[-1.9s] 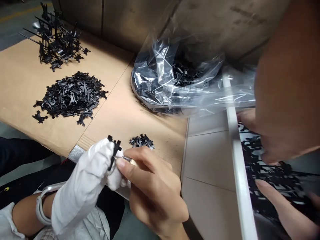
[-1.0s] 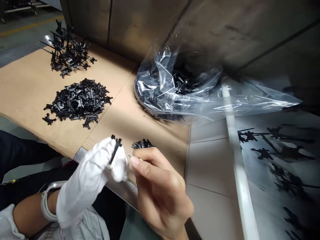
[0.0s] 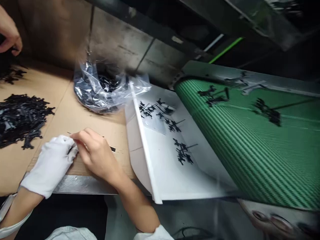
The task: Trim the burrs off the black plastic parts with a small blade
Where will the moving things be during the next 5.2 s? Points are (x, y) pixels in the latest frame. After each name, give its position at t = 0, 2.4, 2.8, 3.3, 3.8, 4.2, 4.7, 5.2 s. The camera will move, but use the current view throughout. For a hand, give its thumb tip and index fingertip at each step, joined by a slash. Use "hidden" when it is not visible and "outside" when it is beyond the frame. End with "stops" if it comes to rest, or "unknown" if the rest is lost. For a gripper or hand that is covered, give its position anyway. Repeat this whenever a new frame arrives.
small metal trimming blade: (70, 134) hidden hidden (78, 148) (67, 167) (68, 172) (63, 183) (81, 162)
black plastic part: hidden hidden (74, 145) (73, 158) (62, 170) (62, 178) (69, 168) (74, 161)
left hand: (69, 144)/(72, 149) (80, 147)/(84, 144) (66, 143)/(72, 135) (62, 159)/(70, 154) (52, 159)/(64, 165) (58, 167)/(57, 179) unknown

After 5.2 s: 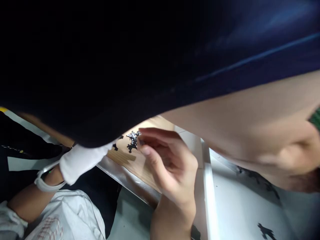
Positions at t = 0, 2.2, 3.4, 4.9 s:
small metal trimming blade: (141, 141) (137, 139) (132, 135) (140, 143)
black plastic part: hidden (117, 134) (120, 132) (118, 140)
left hand: (115, 136)/(116, 143) (121, 124)/(112, 139) (123, 129)/(119, 135) (106, 131)/(109, 129)
right hand: (138, 142)/(136, 131) (132, 141)/(130, 129) (129, 140)/(128, 132) (118, 143)/(126, 146)

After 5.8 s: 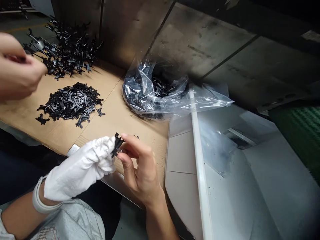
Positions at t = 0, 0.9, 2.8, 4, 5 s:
small metal trimming blade: hidden hidden hidden (135, 154) (152, 140)
black plastic part: (117, 144) (118, 147) (116, 145) (116, 145) (143, 153)
left hand: (118, 147)/(119, 143) (108, 147)/(110, 140) (115, 147)/(118, 148) unknown
right hand: (117, 152)/(118, 133) (123, 156)/(121, 133) (115, 153)/(109, 134) (109, 154)/(114, 140) (142, 135)/(139, 130)

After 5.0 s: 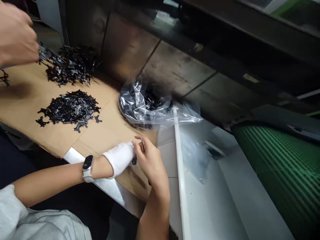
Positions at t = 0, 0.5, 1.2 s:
small metal trimming blade: (143, 147) (142, 142) (124, 161)
left hand: (132, 153)/(139, 151) (79, 127)/(77, 120) (106, 144)/(113, 142)
right hand: (134, 141)/(132, 137) (136, 139)/(130, 131) (106, 148)/(109, 149)

